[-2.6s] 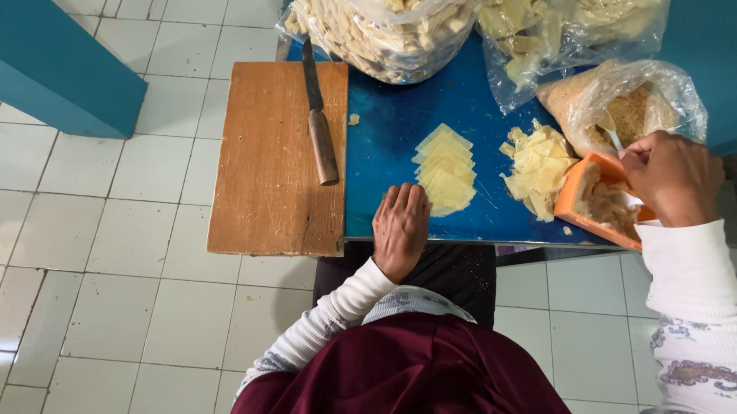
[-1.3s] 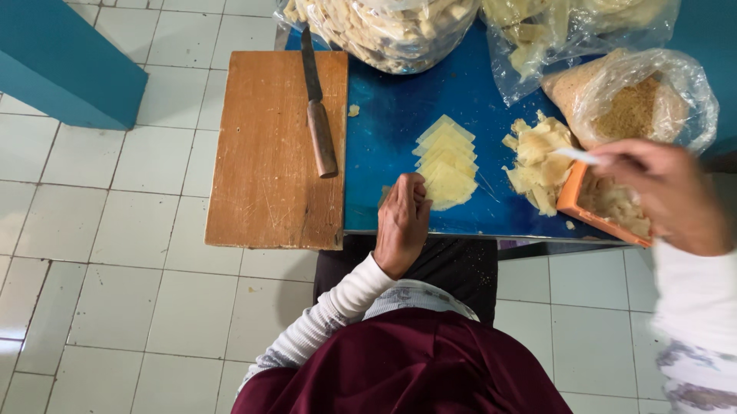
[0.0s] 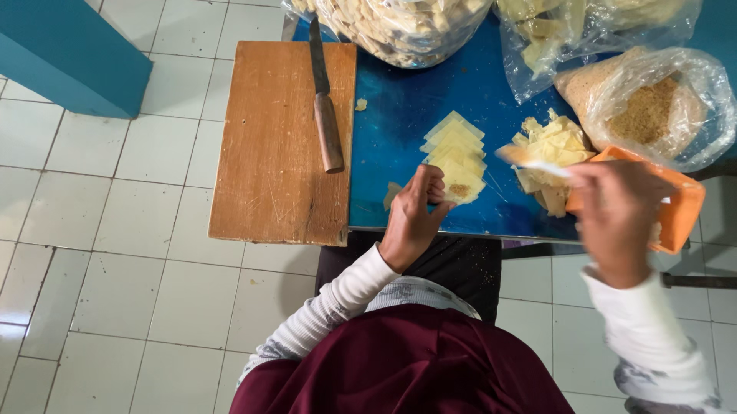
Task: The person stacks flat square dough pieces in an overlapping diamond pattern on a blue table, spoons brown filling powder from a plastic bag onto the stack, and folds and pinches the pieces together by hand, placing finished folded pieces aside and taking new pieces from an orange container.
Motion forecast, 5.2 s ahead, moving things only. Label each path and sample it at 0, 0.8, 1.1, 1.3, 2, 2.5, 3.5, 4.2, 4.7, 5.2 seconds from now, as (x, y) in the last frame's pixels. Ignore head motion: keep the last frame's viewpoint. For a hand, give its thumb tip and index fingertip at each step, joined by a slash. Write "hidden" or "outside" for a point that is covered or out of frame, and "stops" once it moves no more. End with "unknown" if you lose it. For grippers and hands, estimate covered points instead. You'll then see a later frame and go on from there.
white plastic filling spoon: (536, 163) (646, 132) stops
left hand: (453, 204)/(440, 178) (447, 209)/(446, 184) (447, 213)/(446, 185) (447, 213)/(447, 184) (448, 213)/(447, 183) (452, 213)/(450, 187) (443, 193)/(442, 186) (445, 201)/(431, 194) (429, 192)/(426, 185) (442, 192)/(441, 186)
right hand: (577, 176)/(576, 175) (486, 189)/(489, 179) (485, 185)/(490, 184) (485, 182)/(489, 179) (474, 186)/(473, 179) (468, 188)/(466, 182) (457, 193)/(454, 180) stops

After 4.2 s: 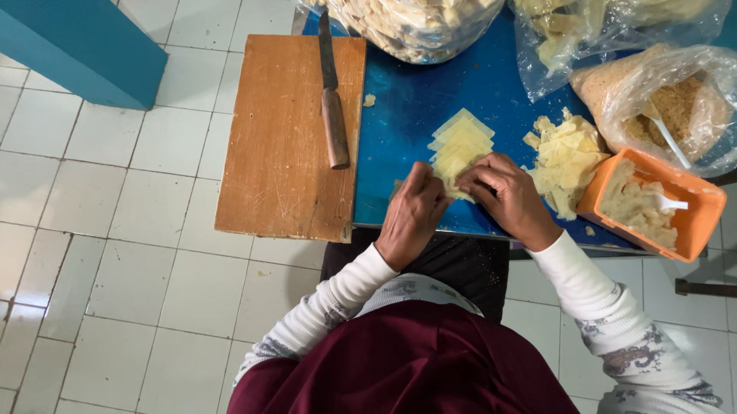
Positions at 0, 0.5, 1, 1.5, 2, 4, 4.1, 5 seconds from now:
left hand: (453, 200)/(439, 192) (437, 191)/(434, 183) (450, 190)/(450, 184) (453, 190)/(453, 180) (452, 185)/(453, 178) (452, 182)/(433, 172) (451, 186)/(433, 173) (441, 181)/(435, 189)

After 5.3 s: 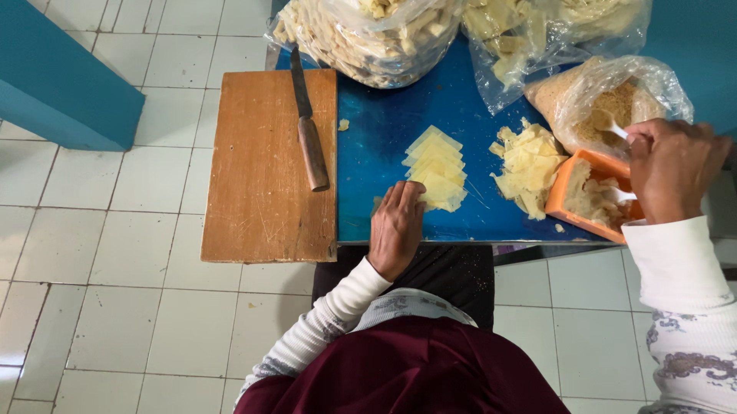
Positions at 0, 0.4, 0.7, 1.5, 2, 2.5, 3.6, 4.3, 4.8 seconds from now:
white plastic filling spoon: (616, 129) (611, 135) (626, 131) (462, 189) (472, 182) (633, 108) (620, 122) stops
left hand: (420, 203)/(420, 190) (420, 202)/(415, 183) (417, 202)/(414, 182) (423, 200)/(416, 175) (434, 197)/(425, 175) (432, 199)/(431, 176) (438, 212)/(434, 194) (428, 191)/(433, 188) (435, 201)/(434, 191)
right hand: (638, 140)/(638, 140) (628, 139)/(627, 137) (649, 139)/(644, 131) (481, 190)/(480, 187) (500, 191)/(500, 184) (667, 109)/(666, 105) (462, 190)/(461, 185) (448, 183)/(452, 179) (445, 197)/(446, 188)

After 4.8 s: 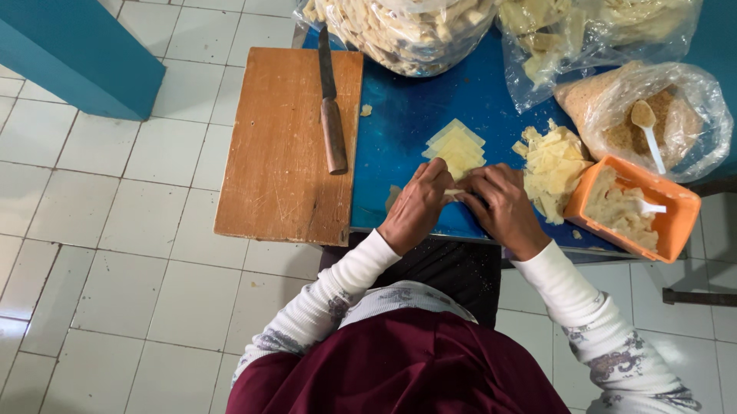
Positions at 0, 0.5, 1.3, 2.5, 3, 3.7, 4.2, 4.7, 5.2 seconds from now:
white plastic filling spoon: (649, 133) (649, 133) (649, 133) hidden (645, 130) (640, 140) (658, 141) (625, 142) (477, 178)
pale yellow dough wrapper: (454, 192) (456, 183) (453, 168) hidden hidden hidden hidden hidden hidden
left hand: (449, 198)/(448, 187) (450, 186)/(446, 185) (435, 211)/(445, 188) (459, 227)/(462, 193) (454, 230)/(457, 194) (454, 229)/(456, 195) (455, 231)/(457, 198) (434, 199)/(431, 184) (432, 187)/(424, 177)
right hand: (459, 194)/(461, 185) (461, 184)/(462, 176) (482, 180)/(454, 152) outside (646, 139)/(660, 146) (664, 148)/(660, 151) (675, 147)/(672, 145) (645, 158)/(642, 148) (494, 178)/(497, 178)

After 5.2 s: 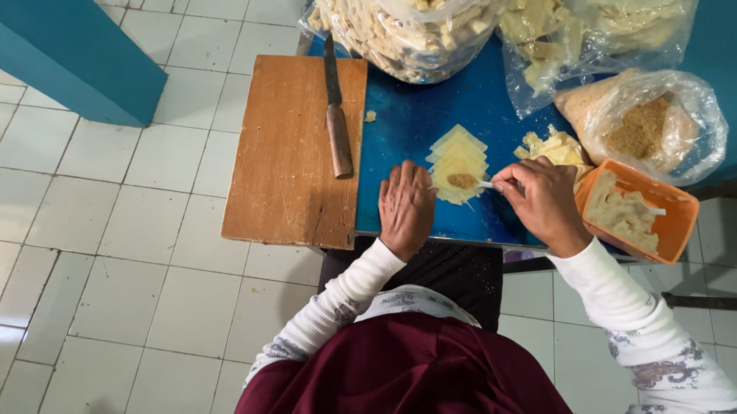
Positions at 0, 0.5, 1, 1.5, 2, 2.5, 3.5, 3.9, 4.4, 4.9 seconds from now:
white plastic filling spoon: (478, 183) (476, 182) (642, 154) (641, 145) stops
pale yellow dough wrapper: (457, 182) (458, 184) (463, 182) (463, 179) (464, 178) (460, 181) (456, 185) (458, 176) (452, 175) (453, 161)
left hand: (434, 192)/(425, 182) (427, 181)/(428, 179) (447, 183)/(447, 166) (453, 198)/(451, 177) (452, 195)/(450, 179) (449, 197)/(451, 187) (448, 189)/(446, 184) (447, 178)/(447, 178) (448, 180)/(446, 170) (445, 206)/(449, 185)
right hand: (494, 183)/(498, 183) (495, 183)/(495, 182) (664, 168)/(665, 171) (516, 184)/(507, 173) (476, 201)/(483, 182) (458, 201)/(468, 172) (460, 186)/(463, 177) (460, 180)/(463, 175) (461, 183)/(459, 173) (481, 169)/(454, 141)

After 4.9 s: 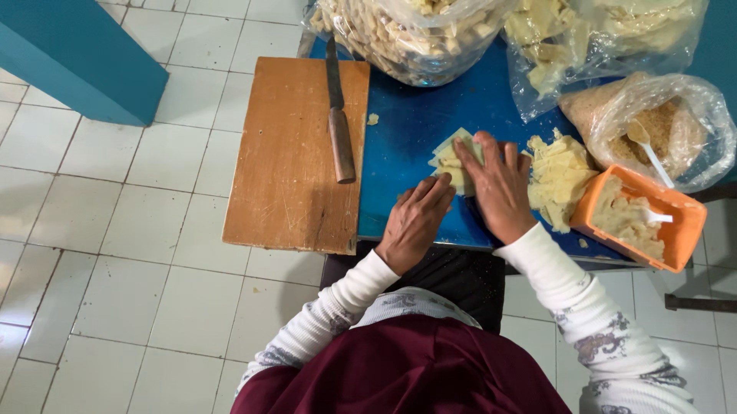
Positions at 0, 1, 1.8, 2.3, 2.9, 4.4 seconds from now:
pale yellow dough wrapper: (456, 163) (497, 153) (456, 184) hidden hidden hidden
left hand: (447, 208)/(452, 187) (461, 201)/(459, 179) (458, 184)/(456, 170) (440, 178)/(429, 157) (438, 185)/(425, 163) (435, 183)/(429, 176)
right hand: (484, 171)/(457, 143) (514, 152)/(505, 145) (474, 175)/(480, 165) unknown

